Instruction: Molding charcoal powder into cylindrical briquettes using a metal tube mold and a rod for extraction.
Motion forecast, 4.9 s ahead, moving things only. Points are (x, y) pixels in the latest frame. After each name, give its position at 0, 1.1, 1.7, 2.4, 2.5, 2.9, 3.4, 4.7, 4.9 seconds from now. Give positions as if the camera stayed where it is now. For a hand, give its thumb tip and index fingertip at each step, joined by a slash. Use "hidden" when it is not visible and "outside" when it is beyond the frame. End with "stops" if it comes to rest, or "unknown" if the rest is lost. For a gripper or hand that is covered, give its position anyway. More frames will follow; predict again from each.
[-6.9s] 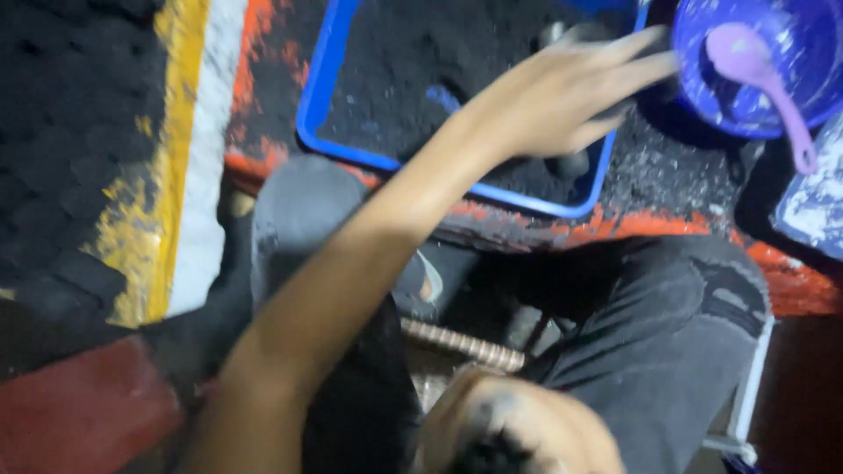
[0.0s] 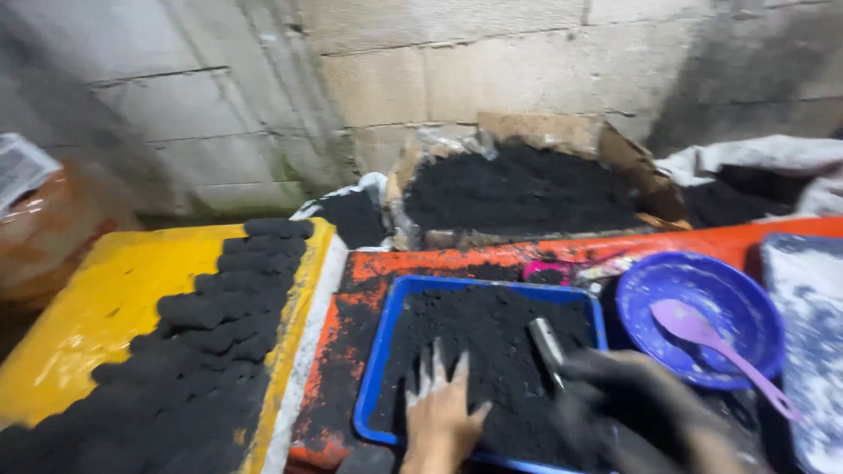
left hand: (492, 405)/(466, 349) (501, 416)/(473, 350) (500, 413)/(472, 349) (506, 410)/(477, 348) (503, 411)/(476, 350) (502, 409)/(460, 333) (483, 359)/(468, 327) (472, 373)/(476, 338) (463, 372)/(464, 339)
right hand: (554, 407)/(552, 365) (448, 450)/(436, 425) (413, 258)/(411, 255) unknown

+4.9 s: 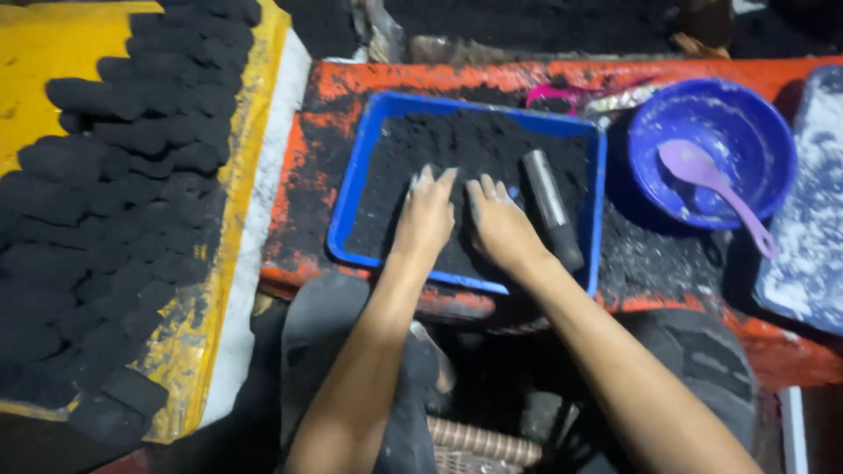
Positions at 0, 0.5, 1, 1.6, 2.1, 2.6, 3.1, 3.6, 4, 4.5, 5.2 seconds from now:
metal tube mold: (544, 188) (544, 188) (542, 189) (541, 191) (504, 168) (487, 138) (457, 114) (471, 135) (472, 144) (462, 170) (407, 108)
dark plunger rod: (564, 244) hidden hidden (553, 231) (557, 146) (611, 119) (578, 115) (592, 123) (584, 126) (553, 126) (550, 159)
left hand: (446, 203)/(451, 168) (450, 167)/(440, 141) (466, 143)/(434, 120) (491, 180)/(511, 134) (493, 200)/(498, 139) (479, 156)/(458, 110) (434, 94)/(417, 102) (440, 110)/(446, 131) (513, 179)/(509, 117) (477, 187)/(481, 144) (437, 104)/(422, 97)
right hand: (479, 234)/(471, 180) (496, 190)/(490, 152) (486, 185)/(496, 137) (554, 240)/(564, 185) (556, 147)/(564, 123) (692, 94)/(684, 98) (652, 99)/(645, 96) (674, 88)/(662, 96) (639, 91)/(649, 92) (610, 92)/(618, 85) (586, 189)/(600, 137)

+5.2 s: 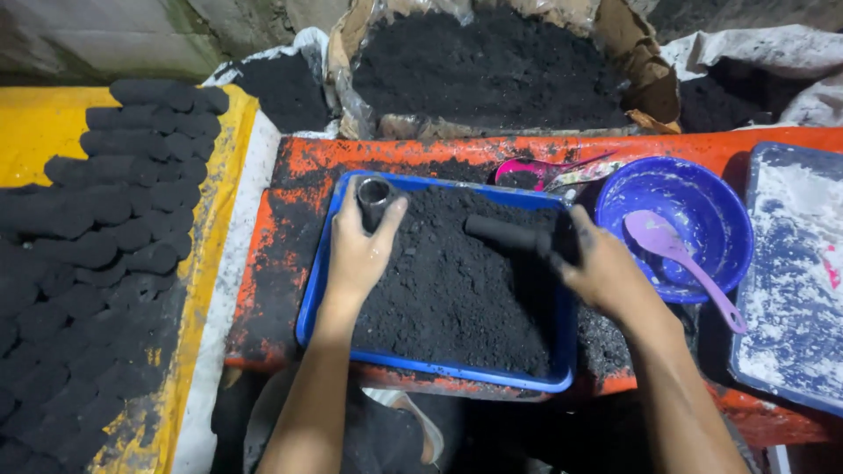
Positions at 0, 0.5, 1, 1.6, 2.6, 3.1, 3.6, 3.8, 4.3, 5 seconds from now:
metal tube mold: (374, 201) (370, 203) (380, 206) (442, 247) (462, 251) (428, 248) (424, 246) (434, 250) (455, 254) (435, 245)
left hand: (403, 203)/(388, 194) (402, 203)/(384, 196) (411, 211)/(389, 195) (465, 243)/(438, 226) (469, 268)/(457, 234) (443, 262)/(432, 235) (445, 263)/(426, 230) (452, 267)/(433, 232) (464, 272)/(447, 230) (447, 260)/(433, 233)
right hand: (558, 271)/(567, 218) (411, 346)/(408, 250) (428, 299)/(434, 251) (491, 186)/(486, 190) (467, 214)/(470, 193) (470, 358)/(455, 266) (466, 305)/(469, 261) (482, 237)/(479, 224) (475, 187)/(472, 178) (470, 230)/(465, 213)

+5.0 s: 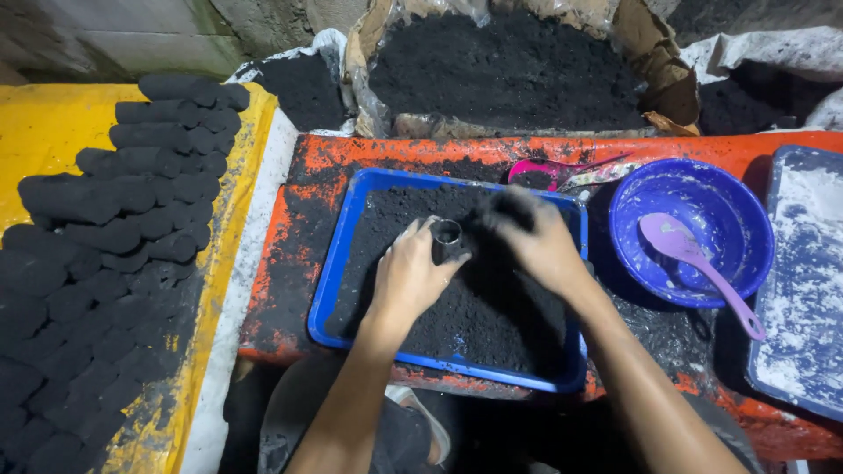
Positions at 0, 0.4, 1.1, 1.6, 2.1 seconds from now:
metal tube mold: (447, 241) (430, 233) (456, 242) (465, 245) (440, 229)
left hand: (459, 256)/(445, 229) (451, 244)/(435, 227) (468, 258)/(447, 220) (470, 259)/(452, 226) (464, 242)/(423, 215)
right hand: (482, 225)/(477, 209) (494, 353)/(475, 291) (501, 185)/(497, 182) (506, 154)/(484, 159) (464, 309)/(471, 257)

